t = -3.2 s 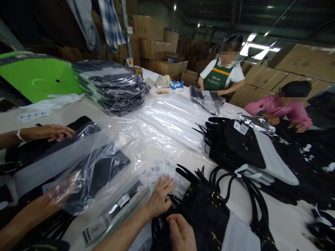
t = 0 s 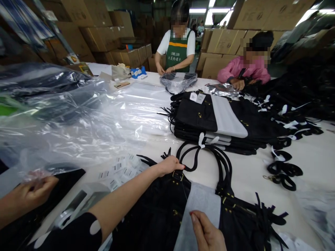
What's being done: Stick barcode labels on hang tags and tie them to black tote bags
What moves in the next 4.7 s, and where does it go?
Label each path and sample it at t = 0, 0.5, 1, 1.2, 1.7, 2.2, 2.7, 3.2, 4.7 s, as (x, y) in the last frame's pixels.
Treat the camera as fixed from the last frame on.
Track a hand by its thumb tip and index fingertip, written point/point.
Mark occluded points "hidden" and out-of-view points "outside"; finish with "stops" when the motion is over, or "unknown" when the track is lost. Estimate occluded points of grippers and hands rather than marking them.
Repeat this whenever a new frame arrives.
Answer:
grey barcode hang tag: hidden hidden hidden hidden (187, 225) (171, 218) (175, 216) (176, 212) (175, 209)
black tote bag with white band: (199, 218) (197, 216) (199, 214) (199, 210) (202, 218) stops
left hand: (186, 167)/(178, 170) (186, 167)/(182, 170) (186, 174)/(183, 175) (178, 175)/(179, 176) (166, 169)/(170, 172) (172, 192)/(174, 196) (174, 196)/(175, 193) (171, 192)/(174, 189) (173, 188)/(175, 196)
right hand: (194, 215)/(188, 217) (189, 205)/(185, 210) (182, 189)/(179, 196) (177, 183)/(176, 189) (182, 194)/(183, 192) (178, 201)/(179, 200) (183, 196)/(180, 193) (179, 198)/(175, 192) (180, 188)/(177, 190)

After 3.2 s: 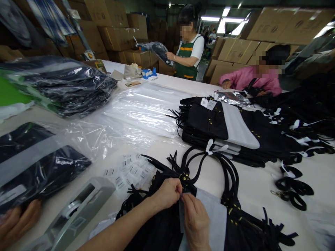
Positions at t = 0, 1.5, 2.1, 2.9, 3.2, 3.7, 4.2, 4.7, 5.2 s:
grey barcode hang tag: (182, 218) (180, 214) (180, 213) (179, 215) (178, 216) (182, 203) (160, 222) hidden hidden
left hand: (177, 196)/(180, 193) (179, 193)/(181, 201) (178, 194)/(180, 202) (178, 192)/(179, 199) (178, 192)/(179, 200) (177, 192)/(180, 199) (164, 190)/(175, 184) (175, 202)/(182, 189) (174, 202)/(182, 191)
right hand: (185, 203)/(181, 197) (187, 193)/(183, 195) (185, 193)/(182, 197) (184, 193)/(183, 194) (183, 192)/(181, 197) (179, 207)/(187, 196) (162, 218)/(164, 218) outside/(199, 243) outside

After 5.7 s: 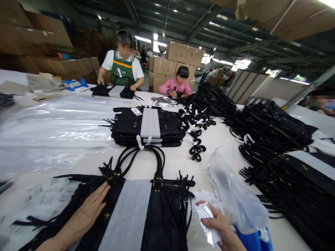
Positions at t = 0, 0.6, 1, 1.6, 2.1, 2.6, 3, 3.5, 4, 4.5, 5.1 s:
white rounded hang tag: (208, 222) (145, 222) (139, 228) (115, 225) (113, 221) (111, 218) (110, 215) (105, 214) (101, 217) (99, 218) (103, 217)
black tote bag with white band: (128, 216) (128, 216) (128, 216) (128, 216) (138, 186) (136, 195) (133, 199) (131, 197) stops
left hand: (105, 203)/(111, 186) (129, 221)/(139, 201) (124, 214)/(130, 214) (109, 216)/(113, 220) (112, 182)/(119, 178) (118, 169)/(118, 171) (119, 167)/(117, 171) (118, 168)/(116, 170) (108, 180)/(116, 175) (101, 176)/(112, 173) (113, 181)/(119, 179)
right hand: (204, 219)/(197, 205) (138, 222)/(136, 203) (131, 228)/(132, 209) (109, 226)/(116, 206) unknown

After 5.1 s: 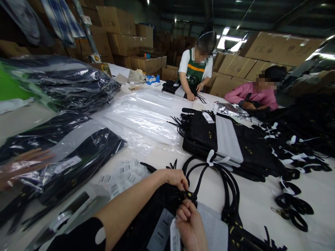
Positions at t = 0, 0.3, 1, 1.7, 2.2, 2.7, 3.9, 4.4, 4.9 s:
white rounded hang tag: (175, 236) (173, 237) (172, 239) (172, 236) (172, 233) (173, 237) (173, 222) (174, 222) (180, 211)
left hand: (181, 192)/(188, 194) (181, 190)/(187, 193) (185, 194)/(187, 193) (180, 189)/(186, 193) (177, 188)/(188, 193) (181, 190)/(186, 194) (170, 188)/(176, 185) (176, 190)/(179, 192) (178, 192)/(178, 191)
right hand: (187, 197)/(189, 200) (186, 196)/(188, 200) (186, 196)/(186, 201) (185, 195)/(187, 200) (184, 192)/(186, 198) (184, 191)/(185, 198) (180, 188)/(176, 188) (183, 189)/(179, 188) (178, 211)/(185, 206)

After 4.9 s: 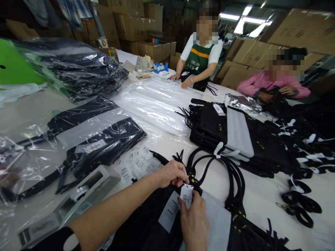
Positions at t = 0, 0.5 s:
left hand: (186, 179)/(186, 178) (180, 197)/(182, 193)
right hand: (183, 196)/(190, 192) (189, 202)/(187, 203)

